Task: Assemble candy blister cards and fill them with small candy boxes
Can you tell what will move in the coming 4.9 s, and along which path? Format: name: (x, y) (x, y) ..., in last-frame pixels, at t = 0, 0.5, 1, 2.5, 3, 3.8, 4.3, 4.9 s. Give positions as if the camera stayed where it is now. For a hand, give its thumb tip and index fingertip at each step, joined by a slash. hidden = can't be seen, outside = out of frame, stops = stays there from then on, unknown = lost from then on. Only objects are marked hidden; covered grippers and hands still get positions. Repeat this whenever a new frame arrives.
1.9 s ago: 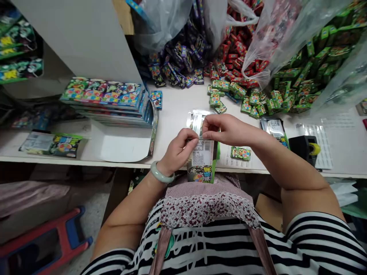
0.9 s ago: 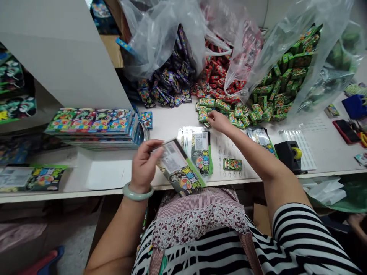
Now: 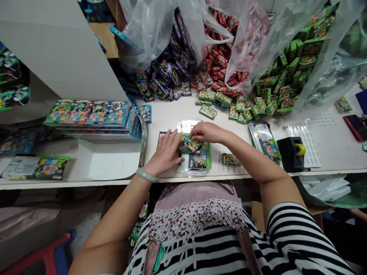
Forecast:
green and black candy blister card: (182, 144) (180, 145) (179, 150) (174, 141) (180, 143) (183, 151) (187, 152) (184, 149)
small green candy box: (193, 144) (187, 140) (186, 147) (211, 132) (210, 133) (213, 149) (214, 148) (211, 138)
left hand: (182, 156)/(181, 134) (183, 152)/(186, 132) (186, 154)/(190, 128) (177, 155)/(173, 128) (183, 157)/(181, 127) (185, 165)/(188, 137) (188, 166)/(192, 139) (185, 162)/(186, 134)
right hand: (194, 137)/(190, 137) (180, 154)/(186, 139) (190, 150)/(183, 139) (211, 146)/(205, 130) (216, 146)/(204, 134) (222, 157)/(206, 146) (222, 156)/(204, 143) (215, 153)/(204, 134)

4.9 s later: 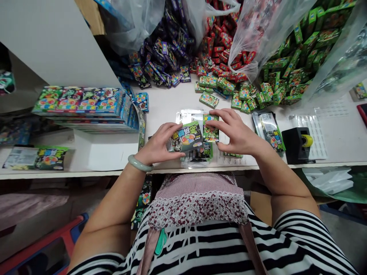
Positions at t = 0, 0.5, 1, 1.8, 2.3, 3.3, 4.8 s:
green and black candy blister card: (182, 140) (183, 142) (183, 141) (173, 134) (175, 134) (171, 135) (181, 141)
small green candy box: (211, 128) (210, 138) (204, 134) hidden hidden hidden hidden
small red candy box: hidden hidden hidden hidden hidden (218, 93) (212, 123)
left hand: (184, 154)/(185, 124) (186, 156)/(185, 126) (188, 155)/(185, 125) (174, 143)/(169, 118) (177, 144)/(172, 118) (176, 148)/(169, 121) (184, 156)/(177, 125)
right hand: (215, 144)/(204, 124) (216, 150)/(204, 135) (207, 149)/(200, 128) (223, 45)/(239, 22) (221, 66)/(230, 45) (223, 88)/(223, 90) (213, 137)/(209, 110)

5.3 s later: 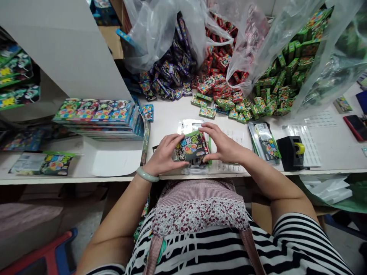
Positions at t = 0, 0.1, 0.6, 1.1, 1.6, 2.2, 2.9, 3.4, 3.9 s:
green and black candy blister card: (186, 148) (184, 147) (173, 144) (169, 140) (168, 141) (175, 141) (180, 140) (184, 145) (177, 142)
small purple candy box: hidden hidden hidden (186, 98) (186, 89) (209, 109) (204, 124) (199, 140) (191, 136)
left hand: (189, 163)/(186, 135) (189, 161)/(184, 133) (179, 156)/(170, 129) (175, 153)/(166, 127) (174, 153)/(165, 128) (179, 153)/(173, 128) (185, 154)/(179, 127) (188, 159)/(183, 131) (184, 156)/(176, 130)
right hand: (202, 159)/(198, 131) (199, 155)/(196, 132) (188, 97)/(188, 93) (184, 108)/(184, 95) (184, 93)/(183, 91) (213, 118)/(206, 102) (207, 137)/(195, 119) (200, 153)/(191, 127) (194, 141)/(187, 129)

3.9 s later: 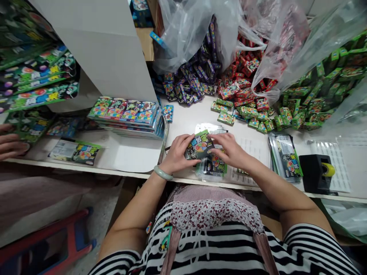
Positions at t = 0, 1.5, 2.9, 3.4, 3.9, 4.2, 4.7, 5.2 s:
green and black candy blister card: (196, 147) (198, 150) (209, 171) (208, 171) (205, 172) (206, 172) (205, 174) (208, 171)
small blue candy box: (167, 113) (224, 143) (209, 151) hidden hidden hidden hidden hidden
left hand: (200, 161)/(196, 134) (201, 164)/(199, 135) (201, 153)/(200, 150) (204, 149)/(202, 148) (201, 150)/(198, 152) (201, 152)/(198, 153) (200, 155)/(198, 156) (202, 156)/(203, 150)
right hand: (213, 148)/(208, 136) (230, 154)/(220, 145) (219, 154)/(219, 151) (214, 151)/(218, 151) (212, 152)/(214, 151) (212, 149)/(214, 152) (212, 156)/(215, 159) (216, 154)/(216, 154)

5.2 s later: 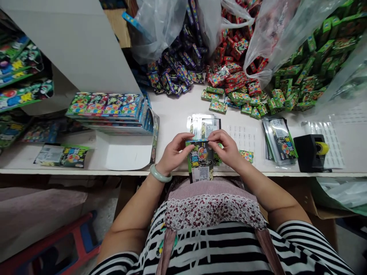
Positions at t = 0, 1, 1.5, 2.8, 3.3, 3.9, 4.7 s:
green and black candy blister card: (200, 161) (202, 159) (200, 166) (199, 161) (200, 162) (80, 97) (98, 100)
left hand: (193, 147)/(193, 140) (196, 140)/(194, 138) (196, 144)/(193, 143) (201, 143)/(194, 139) (198, 151)/(194, 140) (89, 112)/(95, 95) (203, 156)/(194, 136)
right hand: (208, 143)/(207, 143) (246, 130)/(244, 132) unknown

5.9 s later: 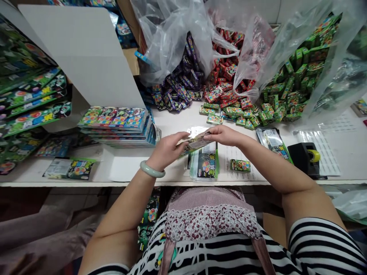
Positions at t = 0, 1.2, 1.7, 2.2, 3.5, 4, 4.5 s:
green and black candy blister card: (196, 143) (184, 157) (193, 167) (190, 170) (189, 170) (180, 181) (182, 176)
left hand: (188, 143)/(191, 136) (178, 148)/(177, 141) (186, 159)/(183, 143) (185, 146)/(184, 141) (187, 152)/(186, 151) (186, 155)/(186, 152) (185, 152)/(183, 153)
right hand: (202, 140)/(199, 142) (196, 159)/(199, 157) (203, 155)/(204, 140) (200, 145)/(201, 140) (217, 144)/(215, 141) unknown

